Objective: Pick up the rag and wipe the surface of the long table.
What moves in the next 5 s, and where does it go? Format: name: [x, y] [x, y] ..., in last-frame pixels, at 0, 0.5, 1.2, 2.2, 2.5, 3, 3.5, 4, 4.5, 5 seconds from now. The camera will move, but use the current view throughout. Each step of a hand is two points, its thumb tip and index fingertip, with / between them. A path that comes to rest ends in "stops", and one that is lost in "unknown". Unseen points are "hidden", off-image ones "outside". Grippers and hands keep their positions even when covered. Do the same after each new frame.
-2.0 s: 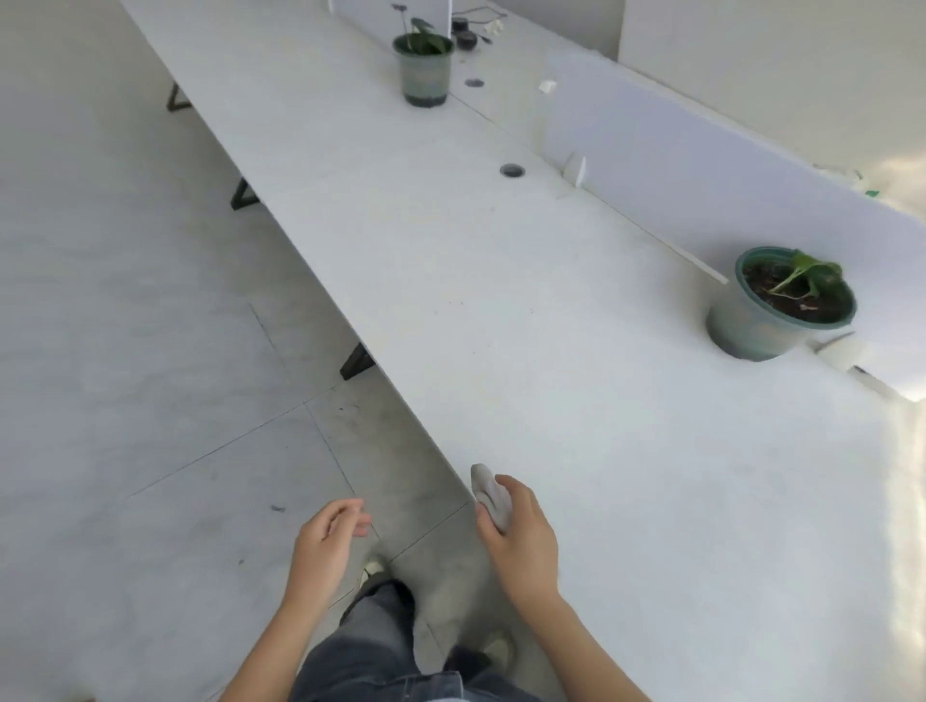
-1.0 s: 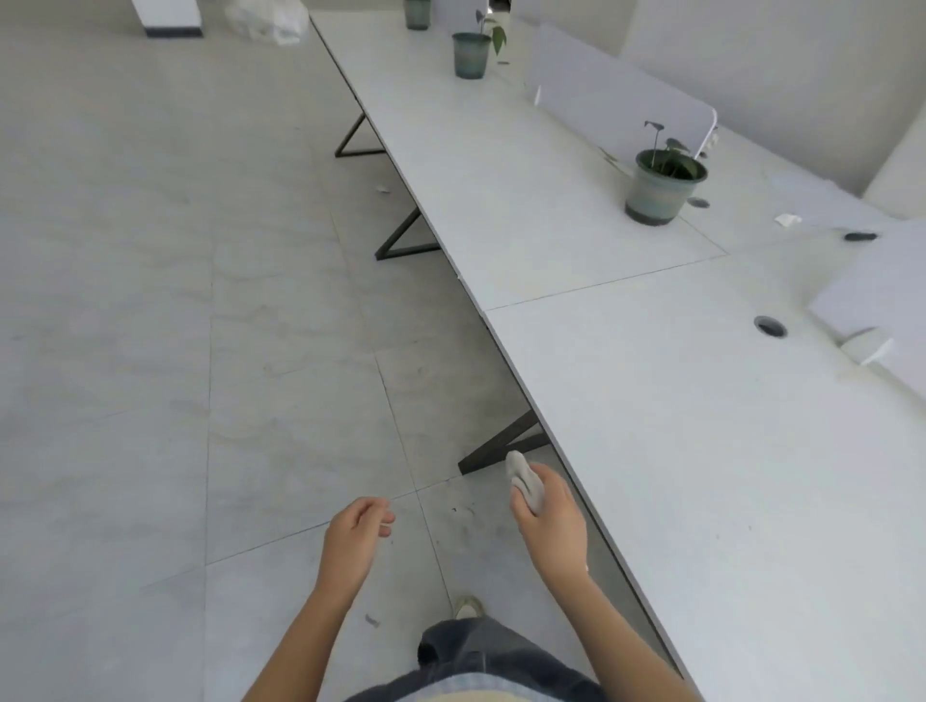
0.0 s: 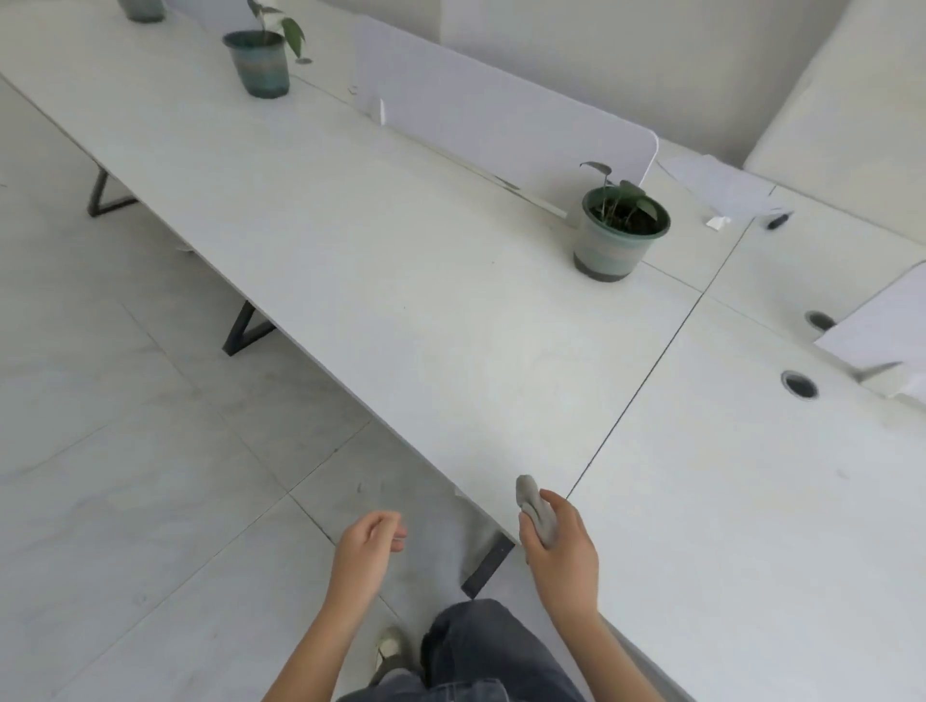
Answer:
small grey cloth rag: [535, 508] [619, 361] [671, 298] [536, 248] [586, 292] [556, 311] [529, 312] [351, 348] [148, 378] [74, 284]
left hand: [394, 516]/[409, 526] [447, 345]/[457, 343] [460, 293]/[448, 291] [455, 295]/[450, 285] [456, 294]/[449, 291] [458, 295]/[450, 297] [427, 278]/[434, 278] [249, 400]/[266, 396] outside outside
right hand: [527, 511]/[533, 491] [610, 360]/[616, 355] [645, 303]/[664, 292] [536, 258]/[528, 241] [597, 298]/[583, 288] [547, 322]/[542, 304] [527, 315]/[520, 298] [358, 359]/[340, 337] [142, 384]/[139, 371] [67, 283]/[70, 281]

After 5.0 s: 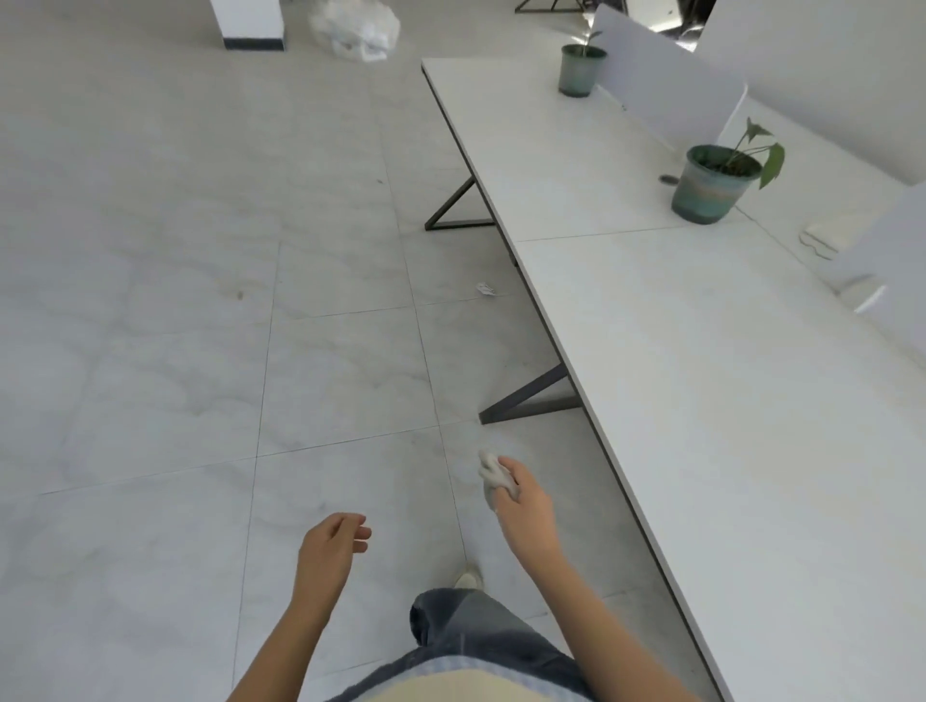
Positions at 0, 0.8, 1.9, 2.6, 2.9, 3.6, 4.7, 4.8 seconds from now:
small grey cloth rag: [496, 476] [501, 271] [694, 198] [728, 231] [687, 223] [670, 183] [630, 206] [619, 203]
left hand: [354, 518]/[370, 520] [415, 246]/[427, 247] [569, 169]/[568, 177] [570, 190]/[568, 191] [570, 189]/[571, 185] [570, 189]/[574, 183] [575, 187]/[579, 180] [575, 188]/[580, 178]
right hand: [495, 479]/[490, 462] [498, 272]/[494, 270] [702, 191]/[714, 194] [708, 225]/[722, 230] [667, 221]/[681, 227] [648, 180]/[670, 180] [615, 206]/[616, 212] [608, 207]/[609, 204]

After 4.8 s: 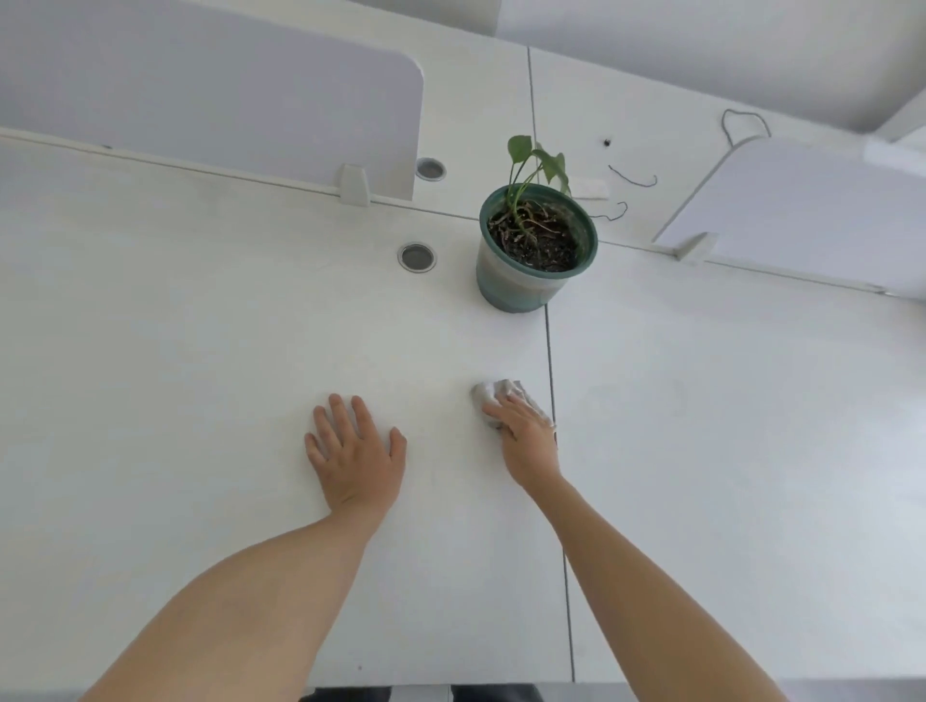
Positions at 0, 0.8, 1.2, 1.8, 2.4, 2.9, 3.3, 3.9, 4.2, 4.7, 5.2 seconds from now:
small grey cloth rag: [503, 401] [500, 623] outside outside outside outside outside outside [32, 200] outside outside
left hand: [388, 429]/[349, 395] outside outside outside outside outside outside outside outside outside outside
right hand: [516, 429]/[480, 406] [522, 619]/[493, 589] outside/[376, 689] outside outside outside outside outside outside/[31, 178] outside outside

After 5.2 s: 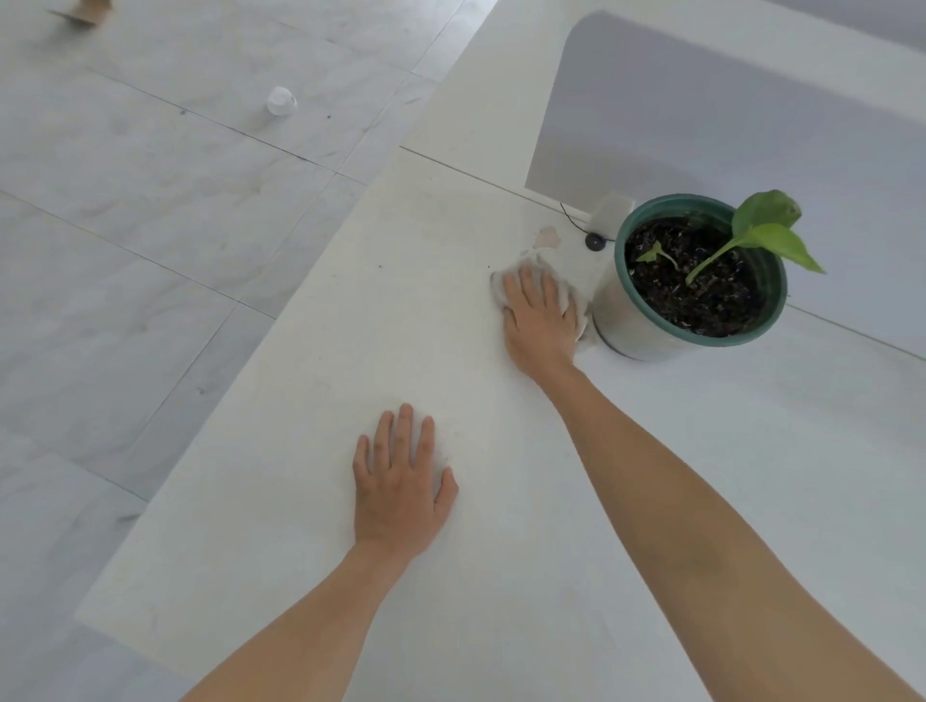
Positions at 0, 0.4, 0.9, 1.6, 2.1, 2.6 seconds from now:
small grey cloth rag: [537, 294] [617, 425] [619, 440] [641, 668] [552, 652] [439, 375]
left hand: [439, 468]/[419, 421] [439, 468]/[418, 425] [442, 478]/[420, 450] [401, 496]/[395, 456] [354, 595]/[361, 555] [357, 597]/[367, 556]
right hand: [511, 308]/[507, 270] [632, 460]/[578, 425] [598, 452]/[587, 400] [659, 664]/[657, 626] [552, 658]/[561, 623] [452, 378]/[453, 354]

